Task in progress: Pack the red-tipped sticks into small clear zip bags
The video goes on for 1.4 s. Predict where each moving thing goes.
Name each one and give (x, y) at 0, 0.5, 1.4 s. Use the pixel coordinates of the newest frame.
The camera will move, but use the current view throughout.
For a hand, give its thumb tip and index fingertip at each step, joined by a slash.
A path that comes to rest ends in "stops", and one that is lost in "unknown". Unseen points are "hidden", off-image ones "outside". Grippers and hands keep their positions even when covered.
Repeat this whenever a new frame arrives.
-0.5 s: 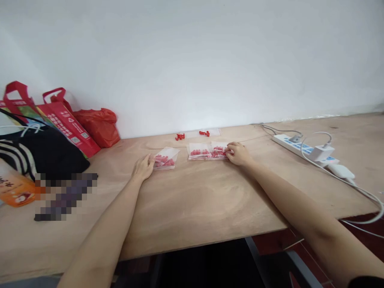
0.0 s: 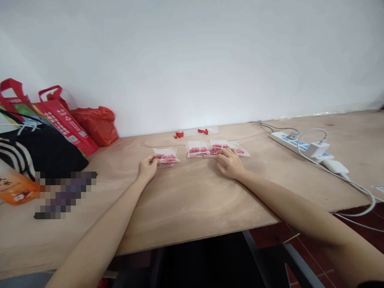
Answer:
small clear zip bag of red-tipped sticks: (166, 157) (191, 168) (203, 169)
left hand: (157, 159)/(162, 157) (187, 172)/(188, 172) (195, 182)/(195, 172)
right hand: (218, 162)/(215, 160) (206, 183)/(202, 172) (214, 178)/(206, 178)

